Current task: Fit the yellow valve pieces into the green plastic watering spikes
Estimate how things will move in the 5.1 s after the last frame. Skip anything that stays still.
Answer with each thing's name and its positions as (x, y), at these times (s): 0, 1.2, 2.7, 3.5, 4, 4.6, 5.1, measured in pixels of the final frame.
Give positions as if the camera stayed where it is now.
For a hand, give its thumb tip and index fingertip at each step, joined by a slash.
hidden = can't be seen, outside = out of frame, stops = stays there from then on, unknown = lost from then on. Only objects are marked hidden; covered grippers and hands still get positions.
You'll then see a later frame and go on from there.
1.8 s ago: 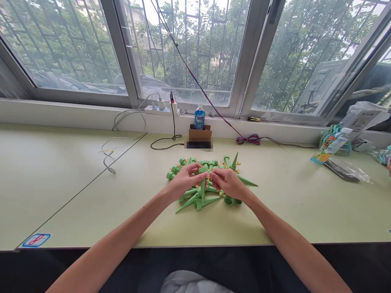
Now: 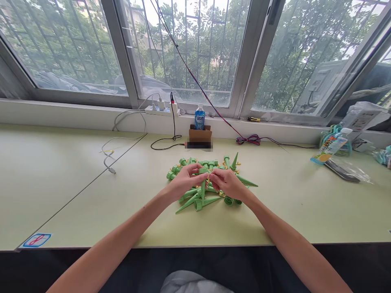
right hand: (209, 175)/(215, 185) (209, 177)/(210, 177) (210, 173)/(213, 182) (210, 174)/(211, 180) (210, 174)/(213, 182) (209, 177)/(211, 180) (209, 176)/(210, 180)

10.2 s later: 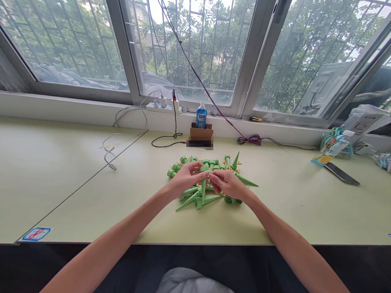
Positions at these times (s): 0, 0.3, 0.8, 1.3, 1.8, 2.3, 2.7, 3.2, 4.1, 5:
green plastic watering spike: (204, 183) (204, 183) (204, 183) (204, 182) (204, 181) (204, 183) (204, 184) (204, 183) (204, 168) (212, 165)
small yellow valve piece: (209, 176) (209, 176) (209, 176) (210, 176) (209, 174) (210, 174) (210, 176) (211, 177) (206, 160) (208, 157)
left hand: (213, 174)/(205, 172) (213, 174)/(206, 173) (213, 175)/(208, 174) (213, 174)/(206, 173) (212, 170)/(205, 171) (213, 173)/(205, 171) (212, 174)/(208, 173) (213, 176)/(208, 173) (204, 162)/(200, 165) (209, 167)/(203, 168)
right hand: (209, 176)/(215, 187) (209, 175)/(215, 187) (210, 174)/(217, 187) (210, 173)/(216, 185) (211, 174)/(215, 183) (211, 173)/(219, 182) (211, 173)/(219, 183) (212, 172)/(219, 182) (211, 176)/(211, 161) (223, 160)/(221, 163)

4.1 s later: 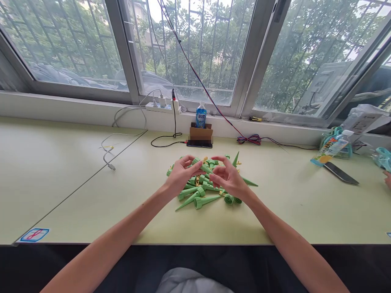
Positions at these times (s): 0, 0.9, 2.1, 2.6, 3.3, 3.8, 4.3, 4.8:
green plastic watering spike: (204, 168) (212, 164) hidden (256, 156) (245, 167) (247, 165) stops
small yellow valve piece: (205, 160) (208, 157) (226, 152) hidden hidden hidden hidden hidden
left hand: (204, 162)/(200, 164) (209, 166)/(203, 168) (208, 170)/(206, 167) (207, 170)/(206, 170) (207, 171)/(206, 173) stops
right hand: (211, 176)/(211, 161) (223, 160)/(221, 163) (239, 154)/(238, 154) (246, 152)/(249, 162) (244, 156)/(247, 163) (242, 156)/(245, 158) (227, 160)/(226, 162) (216, 172)/(212, 164)

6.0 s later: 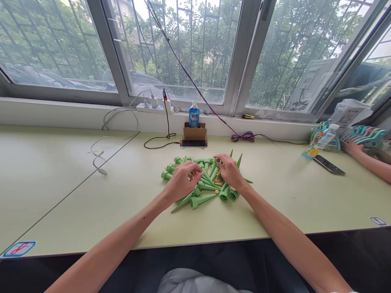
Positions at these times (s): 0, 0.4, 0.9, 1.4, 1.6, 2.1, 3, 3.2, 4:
green plastic watering spike: (213, 168) (214, 162) (202, 169) (198, 174) stops
small yellow valve piece: hidden hidden hidden hidden hidden hidden (216, 170) (214, 167) (206, 173)
left hand: (203, 173)/(201, 175) (203, 170)/(201, 169) (206, 174)/(205, 163) (202, 171)/(200, 162) stops
right hand: (219, 163)/(212, 159) (222, 157)/(219, 152) (207, 169)/(204, 163) (210, 173)/(206, 172) (210, 174)/(205, 171) (210, 175)/(207, 175) (213, 168)/(212, 172) (214, 164)/(214, 166) (208, 171)/(209, 173)

